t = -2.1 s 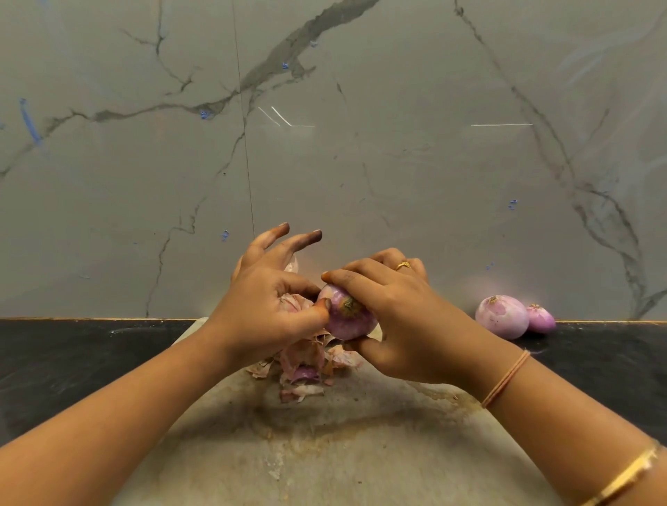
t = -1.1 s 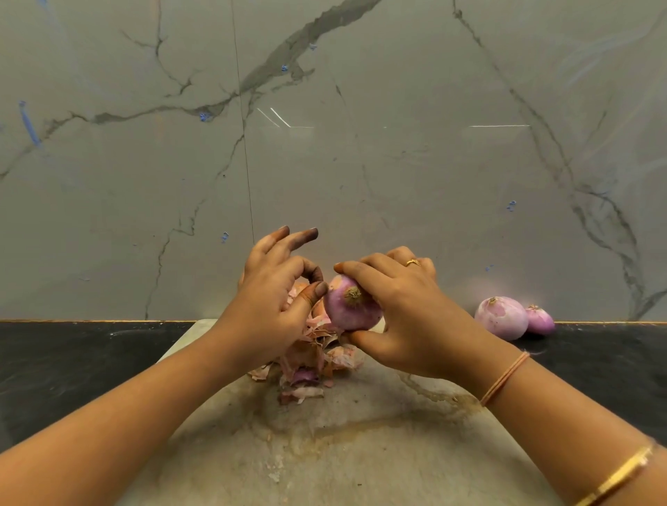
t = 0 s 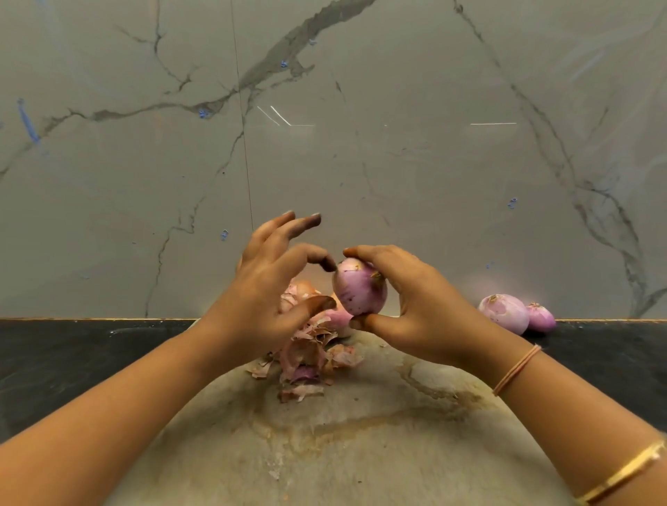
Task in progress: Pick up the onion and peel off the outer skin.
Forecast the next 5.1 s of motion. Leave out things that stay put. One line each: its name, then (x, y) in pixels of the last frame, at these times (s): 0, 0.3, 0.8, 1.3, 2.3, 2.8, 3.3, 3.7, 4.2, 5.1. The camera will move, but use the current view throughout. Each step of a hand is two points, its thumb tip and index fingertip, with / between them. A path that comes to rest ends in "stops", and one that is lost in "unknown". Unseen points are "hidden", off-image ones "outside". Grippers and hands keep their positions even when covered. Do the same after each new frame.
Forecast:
partly peeled red onion: (360, 287) (356, 300) (356, 301) (357, 301) (357, 302) (358, 300) (357, 308) (359, 300) stops
left hand: (334, 297)/(343, 267) (335, 306)/(351, 284) (334, 304)/(349, 286) (333, 307)/(343, 297) (329, 303)/(353, 277) (330, 298)/(347, 290) (331, 288)/(341, 280) (326, 274)/(333, 275) (337, 291)/(334, 287) (333, 284)/(335, 270)
right hand: (345, 317)/(337, 247) (344, 327)/(331, 258) (345, 329)/(330, 261) (345, 329)/(332, 262) (357, 315)/(337, 281) (360, 310)/(336, 282) (358, 312)/(335, 288) (361, 302)/(338, 283) (357, 308)/(334, 291) (359, 301)/(334, 284)

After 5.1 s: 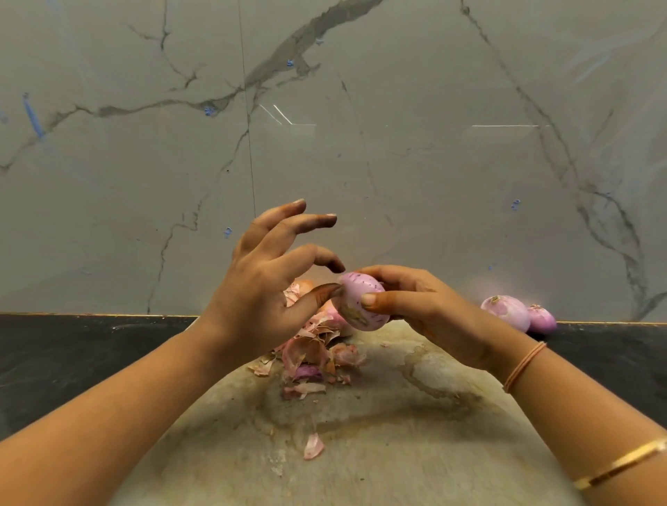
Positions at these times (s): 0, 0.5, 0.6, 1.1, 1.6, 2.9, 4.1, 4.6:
partly peeled red onion: (361, 300) (365, 293) (372, 282) (359, 290) (353, 291) (344, 304) (358, 274) (374, 261)
left hand: (336, 283)/(338, 268) (331, 295)/(341, 288) (331, 297)/(338, 295) (333, 283)/(342, 270) (337, 296)/(345, 273) (313, 287)/(325, 300) (325, 276)/(336, 270) (330, 298)/(336, 288)
right hand: (362, 300)/(338, 283) (366, 289)/(343, 278) (377, 274)/(353, 269) (343, 323)/(340, 252) (344, 328)/(347, 262) (345, 333)/(338, 268) (355, 303)/(348, 250) (381, 265)/(351, 253)

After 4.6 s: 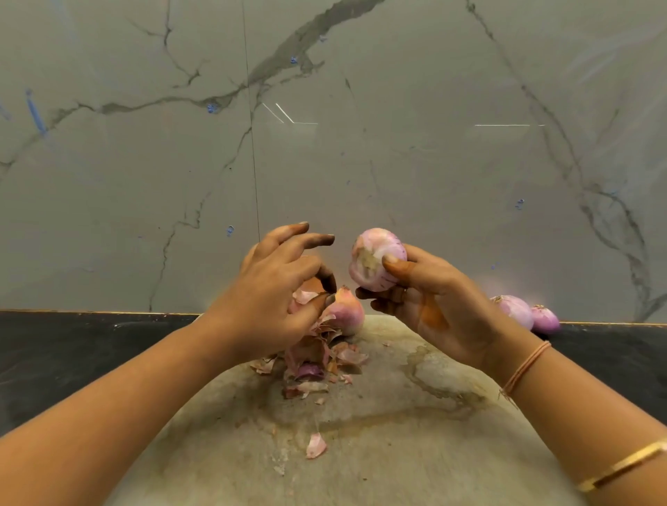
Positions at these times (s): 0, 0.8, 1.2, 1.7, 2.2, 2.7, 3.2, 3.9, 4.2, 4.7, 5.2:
partly peeled red onion: (377, 260) (359, 287) (358, 289) (360, 287) (360, 290) (372, 273) (358, 291) (359, 292) (358, 299) (375, 273) (372, 281)
left hand: (333, 297)/(338, 287) (337, 287)/(343, 276) (337, 285)/(347, 267) (333, 283)/(350, 269) (340, 281)/(352, 260) (334, 277)/(338, 264) (337, 283)/(350, 268) (338, 275)/(345, 234) (339, 283)/(348, 273) (325, 283)/(337, 283) (342, 279)/(331, 274)
right hand: (384, 264)/(354, 252) (352, 314)/(340, 255) (355, 315)/(340, 260) (353, 311)/(340, 261) (352, 306)/(340, 264) (378, 279)/(352, 262) (362, 291)/(337, 273) (352, 321)/(345, 268) (350, 329)/(344, 273) (366, 300)/(368, 251) (340, 313)/(348, 250)

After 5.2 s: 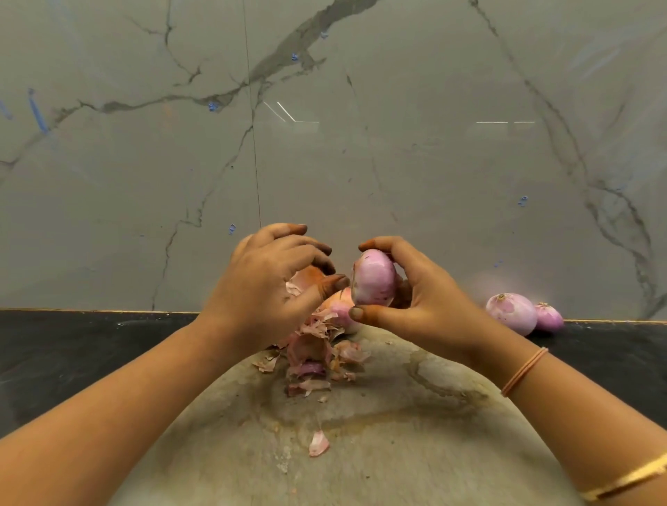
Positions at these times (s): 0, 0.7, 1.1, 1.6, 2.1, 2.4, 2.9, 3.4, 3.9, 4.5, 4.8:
partly peeled red onion: (374, 279) (363, 280) (362, 295) (363, 292) (383, 261) (362, 284) (360, 288) (358, 293) (361, 291) (371, 277) (359, 293)
left hand: (344, 277)/(333, 272) (344, 286)/(353, 247) (338, 299)/(355, 280) (339, 293)/(353, 276) (333, 280)/(334, 276) (343, 280)/(354, 252) (336, 277)/(345, 269) (339, 284)/(357, 257) (337, 276)/(338, 262) (341, 286)/(342, 269) (344, 282)/(356, 261)
right hand: (342, 311)/(351, 248) (348, 314)/(346, 247) (350, 326)/(340, 264) (351, 324)/(342, 265) (382, 277)/(368, 250) (360, 302)/(346, 264) (355, 298)/(339, 268) (353, 311)/(340, 278) (352, 308)/(341, 271) (374, 281)/(349, 269) (358, 294)/(336, 278)

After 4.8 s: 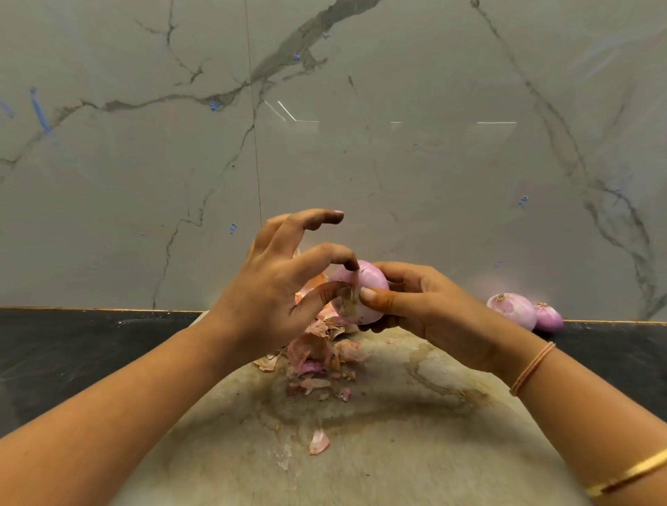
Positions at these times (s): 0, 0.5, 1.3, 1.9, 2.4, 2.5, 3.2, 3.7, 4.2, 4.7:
partly peeled red onion: (360, 292) (359, 294) (357, 301) (377, 271) (363, 288) (365, 284) (363, 293) (343, 266) (354, 272) (368, 276)
left hand: (345, 281)/(356, 261) (344, 281)/(360, 262) (345, 279)/(354, 270) (325, 274)/(333, 269) (344, 278)/(354, 262) (337, 277)/(348, 269) (362, 297)/(353, 251) (359, 299)/(337, 240) (370, 295)/(344, 250) (352, 274)/(355, 252)
right hand: (359, 294)/(337, 278) (362, 294)/(338, 281) (355, 301)/(335, 288) (382, 263)/(358, 267) (367, 301)/(349, 268) (370, 294)/(350, 265) (348, 322)/(337, 252) (343, 304)/(344, 231) (341, 301)/(347, 229) (341, 297)/(357, 242)

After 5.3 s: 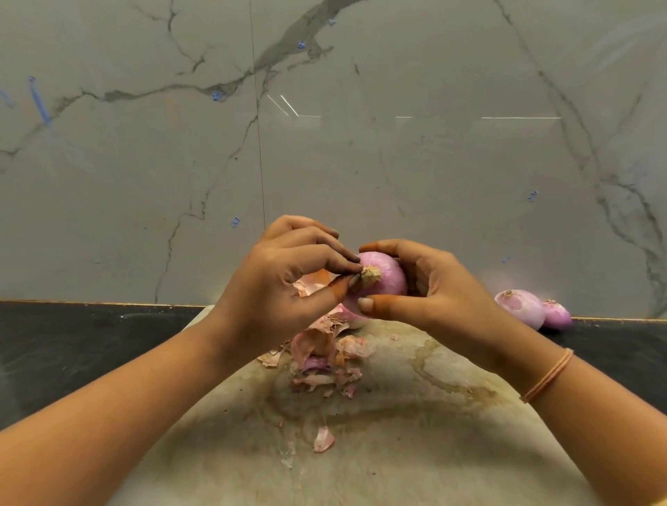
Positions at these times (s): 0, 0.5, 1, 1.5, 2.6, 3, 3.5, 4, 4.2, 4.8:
partly peeled red onion: (375, 282) (369, 281) (363, 302) (371, 292) (366, 297) (361, 298) (370, 282) (365, 288) (365, 290) (362, 299)
left hand: (356, 274)/(357, 269) (348, 272)/(345, 269) (328, 253)/(329, 257) (351, 280)/(360, 267) (334, 260)/(344, 257) (296, 239)/(304, 238) (323, 263)/(327, 255) (356, 293)/(360, 262) (358, 296)/(363, 263) (338, 284)/(343, 278)
right hand: (355, 308)/(352, 255) (348, 305)/(345, 253) (363, 326)/(347, 274) (366, 307)/(354, 269) (357, 316)/(347, 272) (355, 327)/(347, 266) (361, 312)/(367, 251) (355, 322)/(348, 262) (352, 323)/(351, 263) (345, 328)/(347, 272)

